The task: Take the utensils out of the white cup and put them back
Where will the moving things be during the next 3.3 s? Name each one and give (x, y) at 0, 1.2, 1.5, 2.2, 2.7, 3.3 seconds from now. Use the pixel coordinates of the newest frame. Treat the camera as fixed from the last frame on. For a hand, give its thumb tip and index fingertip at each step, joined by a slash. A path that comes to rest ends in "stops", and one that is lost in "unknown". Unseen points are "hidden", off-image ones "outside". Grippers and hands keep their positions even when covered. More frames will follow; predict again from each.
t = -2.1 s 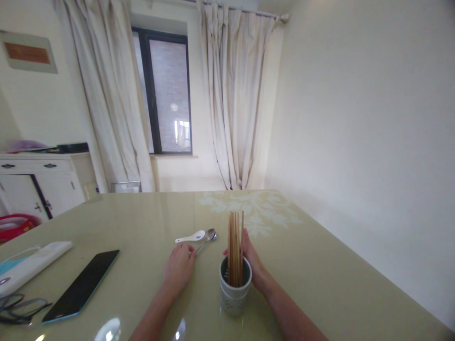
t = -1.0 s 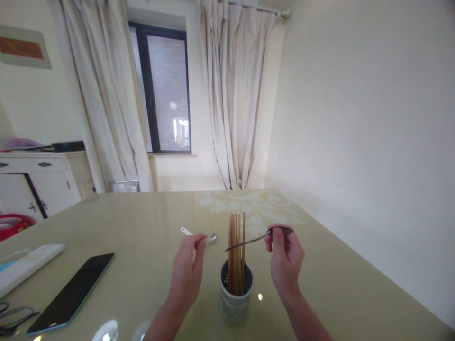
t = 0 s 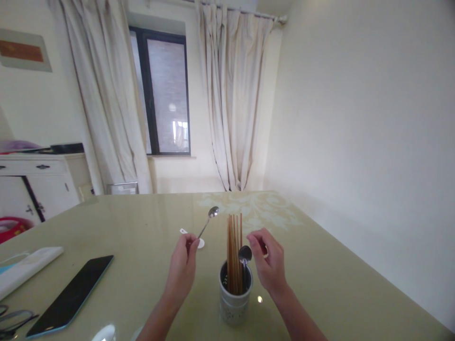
white utensil cup: (235, 296) (235, 296) (235, 296) (235, 285) (240, 280) (278, 247)
bunch of wooden chopsticks: (235, 255) (235, 255) (235, 255) (235, 255) (245, 246) (287, 219)
larger metal spoon: (245, 264) (240, 261) (240, 263) (245, 256) (248, 252) (286, 227)
slim metal spoon: (205, 225) (221, 256) (221, 256) (221, 256) (232, 247) (274, 220)
white ceramic soup spoon: (192, 238) (196, 247) (202, 241) (240, 273) (241, 272) (281, 236)
left hand: (197, 239)/(197, 244) (191, 250)/(193, 252) (199, 248)/(202, 244) (238, 285)/(214, 257) (248, 300)/(234, 260) (241, 297)/(222, 257)
right hand: (252, 236)/(248, 242) (245, 243)/(240, 240) (243, 246)/(237, 231) (241, 247)/(229, 246) (231, 294)/(250, 246) (269, 246)/(278, 234)

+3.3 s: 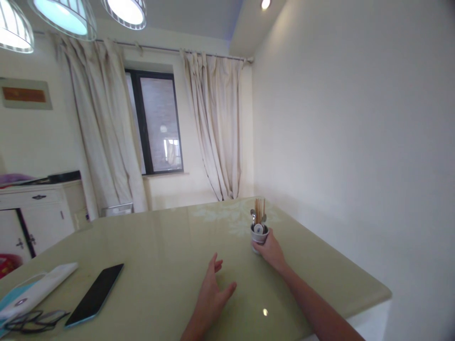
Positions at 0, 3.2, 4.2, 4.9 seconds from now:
white utensil cup: (259, 240) (262, 231) hidden (223, 275)
bunch of wooden chopsticks: (259, 214) (263, 208) hidden (223, 240)
larger metal spoon: (264, 223) (267, 217) hidden (229, 253)
slim metal spoon: (253, 218) (257, 212) hidden (215, 245)
white ceramic soup spoon: (259, 229) (261, 222) hidden (220, 267)
left hand: (232, 282)/(215, 255) (240, 299)/(242, 297) (208, 245)/(212, 242) (216, 253)/(219, 245)
right hand: (253, 241)/(260, 230) (217, 246)/(212, 262) unknown

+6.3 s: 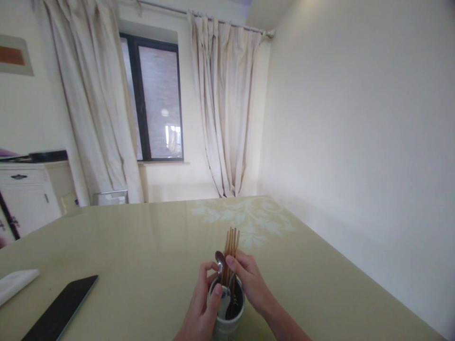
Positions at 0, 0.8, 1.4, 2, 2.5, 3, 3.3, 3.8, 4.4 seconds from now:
bunch of wooden chopsticks: (230, 257) (232, 258) (237, 248) (229, 219) (213, 234) (212, 236) (212, 234) (213, 235) (206, 242)
larger metal spoon: (233, 289) (235, 293) (233, 313) (219, 319) stops
slim metal spoon: (220, 266) (219, 272) (212, 276) (230, 272) (233, 285) stops
left hand: (217, 282)/(219, 268) (220, 289)/(222, 274) (220, 283)/(222, 280) (197, 267)/(217, 253) (208, 264)/(208, 253) (212, 265)/(214, 263) (205, 262)/(208, 266) (204, 260)/(205, 268) (204, 259)/(207, 264)
right hand: (229, 255)/(220, 268) (225, 259)/(217, 267) (236, 228)/(226, 242) (226, 205)/(219, 212) (209, 219)/(198, 231) (205, 223)/(198, 238) (205, 223)/(198, 232) (215, 217)/(207, 215) (206, 226)/(201, 227)

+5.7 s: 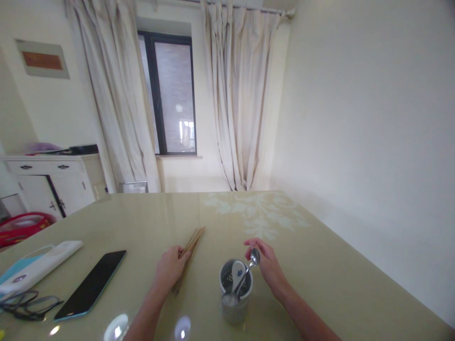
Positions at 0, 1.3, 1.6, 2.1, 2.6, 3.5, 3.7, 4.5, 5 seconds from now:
bunch of wooden chopsticks: (188, 258) (193, 255) (195, 253) (196, 249) stops
larger metal spoon: (230, 297) (230, 297) (230, 297) (230, 297) (230, 297) (230, 297) (230, 297) (230, 297) (252, 269)
slim metal spoon: (247, 270) (247, 270) (247, 270) (247, 270) (245, 270) (245, 245) (239, 245) (190, 237) (198, 240)
left hand: (186, 252)/(185, 257) (193, 254)/(188, 257) (195, 256)/(192, 254) (198, 251)/(191, 246) (205, 243)/(207, 243) (214, 244)/(227, 244) (226, 251)/(229, 254) (179, 244)/(182, 247) (185, 244)/(186, 246)
right hand: (249, 239)/(245, 246) (265, 237)/(245, 245) (276, 253)/(246, 250) (271, 260)/(243, 254) (249, 252)/(245, 255) (263, 233)/(263, 235) (250, 238)/(250, 244) (229, 325)/(226, 278) (263, 252)/(258, 254)

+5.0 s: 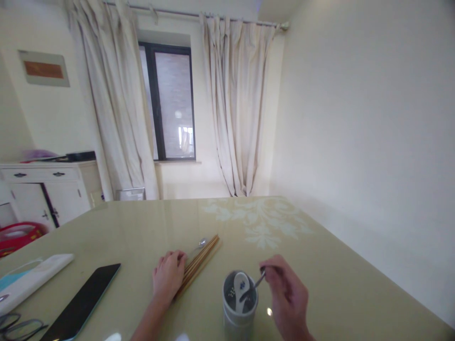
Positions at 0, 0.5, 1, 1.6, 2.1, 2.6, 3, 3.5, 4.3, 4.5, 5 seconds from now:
larger metal spoon: (256, 283) (251, 250) (238, 257) (196, 250) (198, 255) (191, 264) stops
white ceramic soup spoon: (241, 289) (241, 289) (241, 289) (241, 289) (238, 293) (238, 293) (238, 293) (242, 285) (233, 259) (222, 247) (200, 247)
left hand: (183, 255)/(185, 257) (203, 264)/(200, 259) (222, 265)/(228, 260) (182, 252)/(188, 253) (186, 256)/(191, 254) (190, 261)/(194, 254) (193, 262)/(195, 255) (197, 261)/(197, 254) (217, 259)/(221, 254) (206, 247)/(206, 246) (185, 244)/(187, 244)
right hand: (267, 264)/(262, 266) (259, 245)/(259, 246) (247, 249)/(242, 249) (243, 261)/(238, 262) (237, 273)/(242, 274) (239, 274)/(240, 276) (238, 273)/(242, 275) (248, 261)/(250, 268) (244, 253)/(243, 254) (245, 252)/(242, 252) (246, 254)/(243, 260)

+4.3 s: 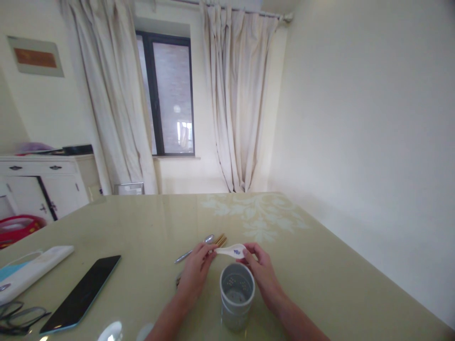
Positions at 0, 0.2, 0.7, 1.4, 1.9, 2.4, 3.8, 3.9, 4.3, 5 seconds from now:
white utensil cup: (237, 296) (237, 296) (237, 296) (237, 293) (226, 255) (221, 248) stops
white ceramic soup spoon: (232, 251) (221, 240) (199, 240) (198, 249) stops
left hand: (216, 251)/(220, 247) (205, 240)/(205, 240) (184, 238)/(186, 238) (192, 245)/(194, 238) (199, 249)/(206, 237) (234, 284)/(235, 288) (224, 272)/(220, 286) (224, 272)/(220, 285) (225, 268)/(222, 282) (205, 263)/(217, 250)
right hand: (242, 246)/(241, 248) (243, 245)/(240, 245) (243, 247)/(241, 253) (247, 305)/(245, 252) (227, 259)/(235, 232) (225, 256)/(234, 231) unknown

